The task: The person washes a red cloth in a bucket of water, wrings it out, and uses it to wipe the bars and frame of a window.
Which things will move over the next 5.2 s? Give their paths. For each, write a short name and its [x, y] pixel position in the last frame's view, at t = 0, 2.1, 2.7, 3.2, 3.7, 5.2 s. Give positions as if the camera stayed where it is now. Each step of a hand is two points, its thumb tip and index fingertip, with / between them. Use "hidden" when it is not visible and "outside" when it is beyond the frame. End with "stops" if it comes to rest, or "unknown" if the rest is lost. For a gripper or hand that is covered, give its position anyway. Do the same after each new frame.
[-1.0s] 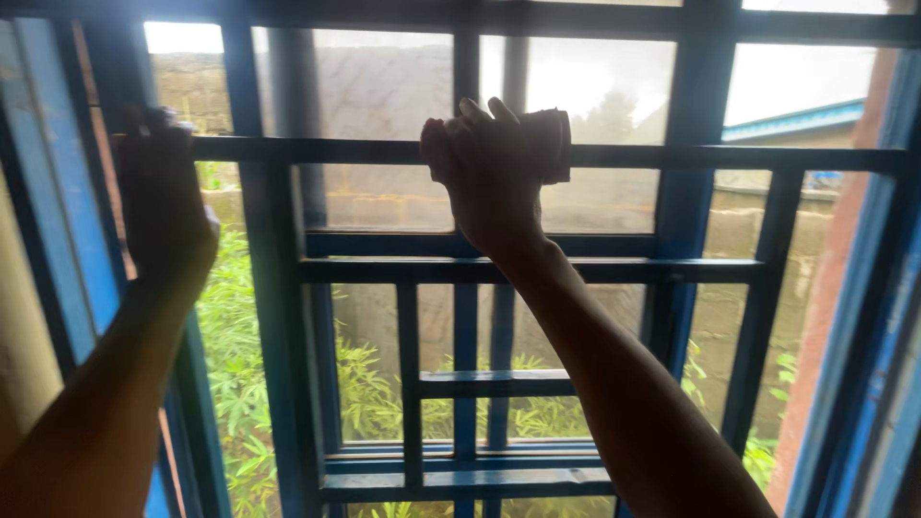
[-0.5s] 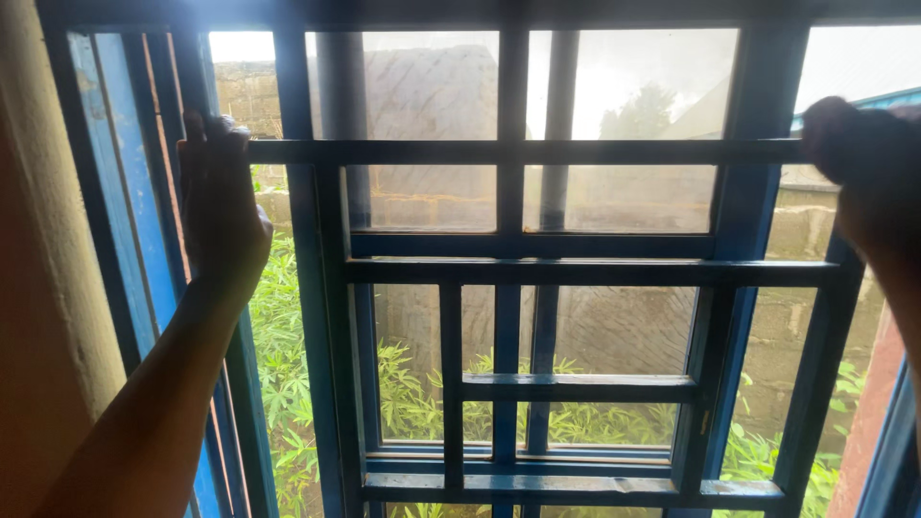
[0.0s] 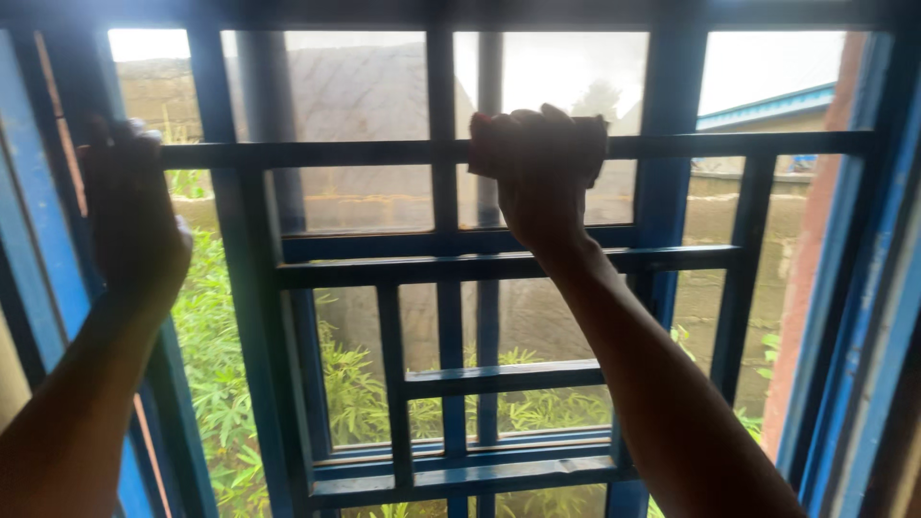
red cloth: [547, 141] [761, 222] [757, 263] [759, 189] [729, 341] [704, 489]
right hand: [492, 127]/[502, 138] [740, 252]/[761, 220] [743, 282]/[756, 258] [752, 200]/[755, 189] [718, 363]/[722, 344] [691, 508]/[715, 486]

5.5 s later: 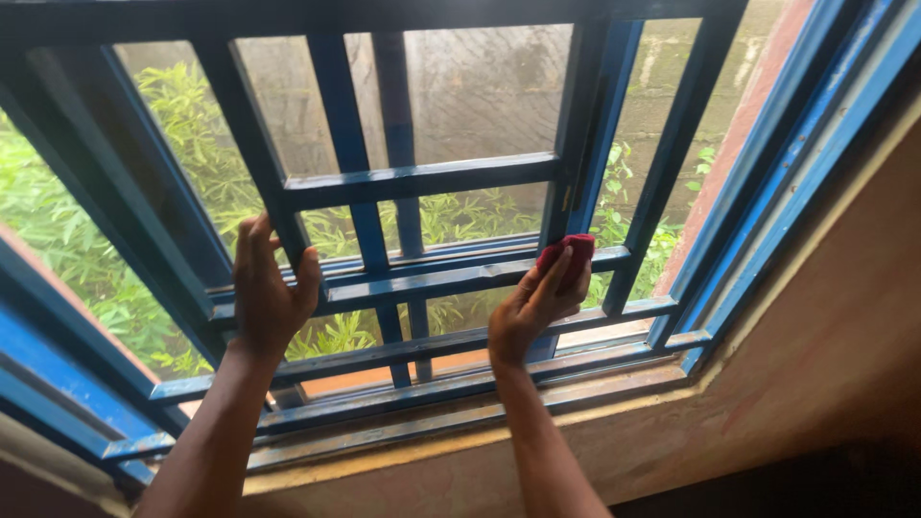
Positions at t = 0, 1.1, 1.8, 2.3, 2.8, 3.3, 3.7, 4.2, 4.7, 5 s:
red cloth: [568, 256] [564, 274] [419, 270] [482, 266] [350, 291] [250, 283] [299, 307] [269, 302] [209, 350] [101, 158]
left hand: [313, 245]/[284, 210] [311, 247]/[280, 208] [306, 251]/[272, 206] [263, 285]/[280, 293] [273, 296]/[277, 281] [244, 324]/[224, 284] [284, 331]/[278, 311] [296, 309]/[286, 291] [289, 333]/[230, 338] [172, 158]/[60, 141]
right hand: [539, 275]/[566, 252] [535, 286]/[556, 259] [395, 284]/[398, 280] [482, 275]/[487, 264] [332, 305]/[334, 298] [238, 312]/[230, 306] [383, 254]/[382, 266] [409, 256]/[415, 269] stops

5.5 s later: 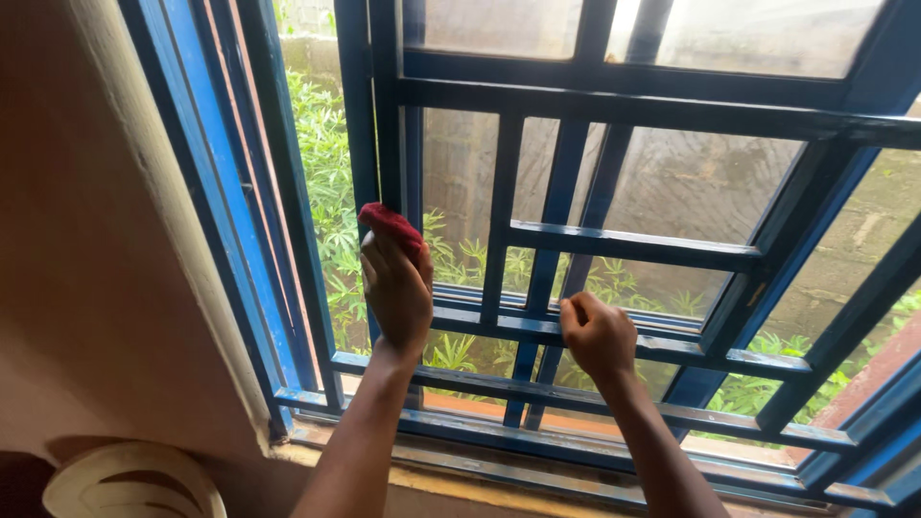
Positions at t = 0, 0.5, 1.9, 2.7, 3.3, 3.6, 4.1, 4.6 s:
red cloth: [393, 233] [387, 8] [479, 82] [577, 103] [671, 118] [667, 113] [775, 121] [615, 90]
left hand: [421, 240]/[380, 218] [405, 55]/outside [481, 64]/[474, 51] [626, 90]/[568, 121] [756, 71]/[730, 71] [572, 62]/[549, 83] [565, 53]/[542, 97] [584, 67]/[539, 92]
right hand: [569, 302]/[574, 315] [800, 128]/[802, 135] [790, 100]/[785, 125] [802, 102]/[784, 121] [804, 94]/[796, 111] [639, 66]/[649, 102] [760, 86]/[783, 121] [600, 77]/[623, 67]

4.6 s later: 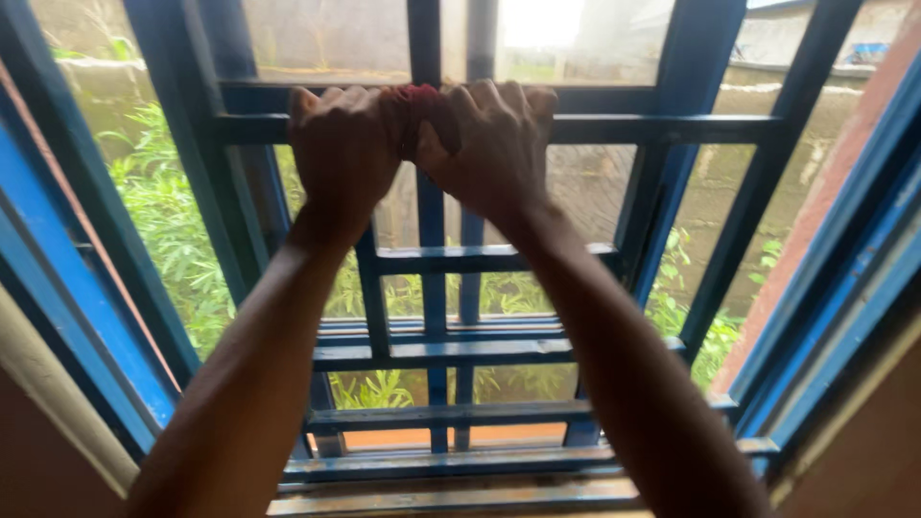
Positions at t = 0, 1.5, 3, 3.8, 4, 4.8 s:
red cloth: [439, 118] [693, 105] [623, 267] [610, 316] [467, 346] [449, 346]
left hand: [413, 96]/[381, 122] [373, 96]/[375, 127] [387, 93]/[380, 120] [382, 95]/[384, 120] [383, 99]/[385, 114] [389, 100]/[391, 125]
right hand: [420, 107]/[443, 94] [666, 129]/[683, 108] [629, 237]/[623, 240] [581, 322]/[621, 312] [429, 363]/[439, 345] [421, 358]/[418, 358]

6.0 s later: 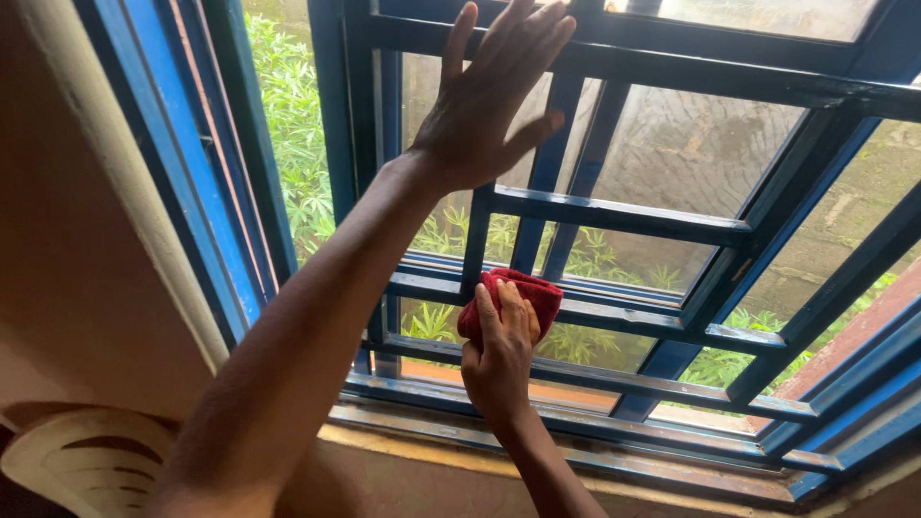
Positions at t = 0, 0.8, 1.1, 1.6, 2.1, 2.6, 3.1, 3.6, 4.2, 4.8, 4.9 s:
red cloth: [511, 304] [443, 282] [437, 309] [423, 369] [420, 346] [429, 368] [431, 383] [451, 340] [446, 252] [445, 283] [446, 282]
left hand: [562, 109]/[568, 28] [378, 293]/[382, 296] [359, 302]/[373, 307] [404, 333]/[415, 334] [406, 325]/[408, 317] [398, 373]/[379, 301] [397, 329]/[409, 328] [452, 373]/[433, 325] [439, 255]/[422, 224] [432, 304]/[438, 272] [430, 294]/[439, 271]
right hand: [480, 337]/[479, 288] [486, 273]/[473, 247] [488, 283]/[464, 282] [495, 291]/[449, 325] [430, 387]/[466, 308] [467, 363]/[475, 302] [484, 345]/[481, 342] [461, 336]/[466, 333] [493, 328]/[490, 316] [625, 282]/[623, 283] [623, 280]/[618, 281]

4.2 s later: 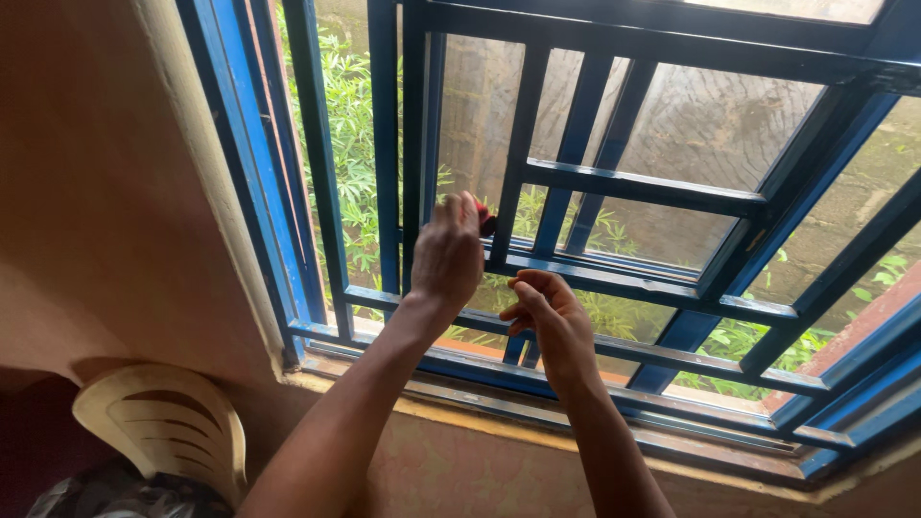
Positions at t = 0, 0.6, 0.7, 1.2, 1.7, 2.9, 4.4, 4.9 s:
red cloth: [479, 219] [475, 251] [477, 249] [452, 243] [452, 243] [472, 252] [460, 244] [482, 256]
left hand: [473, 221]/[458, 193] [463, 271]/[469, 241] [462, 261]/[471, 239] [445, 250]/[450, 230] [479, 249]/[492, 248] [459, 255]/[460, 252] [471, 252]/[479, 241] [473, 262]/[469, 256]
right hand: [522, 284]/[519, 277] [646, 254]/[644, 255] [643, 251]/[639, 252] [649, 255]/[643, 259] [651, 252]/[641, 255] stops

